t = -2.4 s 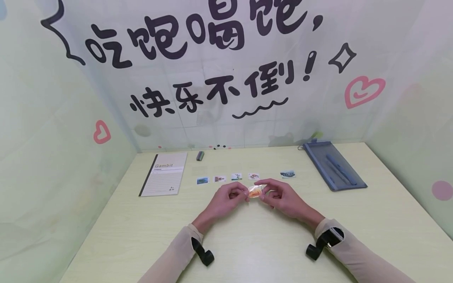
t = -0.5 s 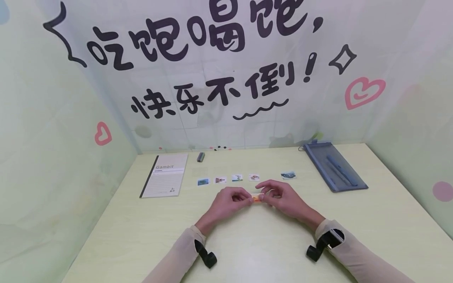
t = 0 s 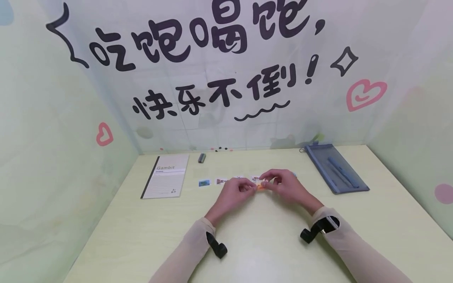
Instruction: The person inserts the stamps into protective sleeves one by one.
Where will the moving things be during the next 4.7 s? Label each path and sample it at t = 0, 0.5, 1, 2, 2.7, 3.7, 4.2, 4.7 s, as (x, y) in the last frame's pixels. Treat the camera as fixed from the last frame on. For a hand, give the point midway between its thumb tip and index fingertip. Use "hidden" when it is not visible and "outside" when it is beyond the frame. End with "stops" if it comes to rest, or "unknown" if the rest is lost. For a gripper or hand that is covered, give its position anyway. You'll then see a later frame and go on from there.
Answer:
orange stamp: (261, 186) (270, 177) stops
clear plastic stamp sleeve: (261, 186) (270, 176) stops
white stamp with purple picture: (256, 179) (256, 179) (257, 179) (255, 177) (255, 177) (252, 184) (242, 198) (243, 196)
clear plastic stamp sleeve: hidden hidden hidden (257, 165) (255, 167) (261, 178) (255, 201) (257, 198)
left hand: (258, 190) (256, 178) (257, 178) (256, 178) (255, 178) (252, 185) (242, 199) (245, 195)
right hand: (262, 184) (270, 175) (272, 176) (261, 166) (259, 168) (266, 178) (260, 200) (260, 197)

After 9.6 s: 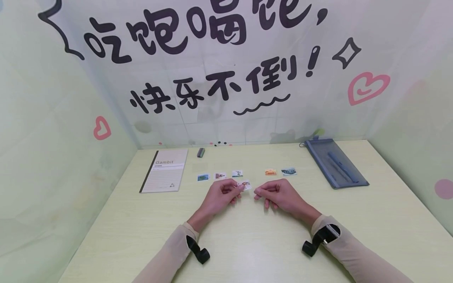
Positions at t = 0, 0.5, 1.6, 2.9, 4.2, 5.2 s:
white stamp with purple picture: (246, 186) (246, 187) (248, 189) (248, 190) (252, 194) (253, 196)

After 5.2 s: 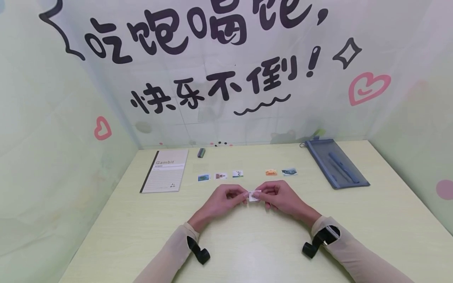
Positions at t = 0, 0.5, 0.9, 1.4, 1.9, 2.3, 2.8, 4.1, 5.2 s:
white stamp with purple picture: (253, 196) (254, 196) (254, 197) (253, 196) (249, 188) (247, 170) (253, 170) hidden hidden
clear plastic stamp sleeve: (254, 196) (254, 196) (255, 197) (254, 196) (250, 188) (247, 170) (253, 170) hidden hidden
left hand: (250, 198) (250, 199) (251, 201) (250, 200) (245, 192) (236, 175) stops
right hand: (256, 196) (255, 196) (255, 196) (255, 194) (251, 187) (249, 170) (254, 170) (240, 162) (243, 165)

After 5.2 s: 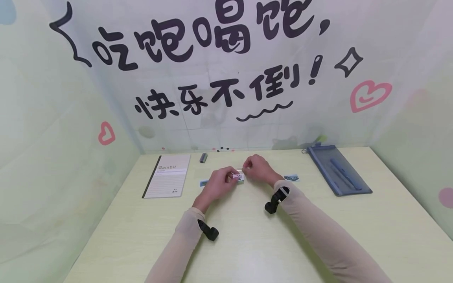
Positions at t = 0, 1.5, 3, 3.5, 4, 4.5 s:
white stamp with blue-green picture: (239, 178) (250, 199) (252, 199) stops
clear plastic stamp sleeve: (241, 170) (263, 201) stops
left hand: (239, 178) (250, 202) stops
right hand: (245, 170) (269, 200) (266, 201) stops

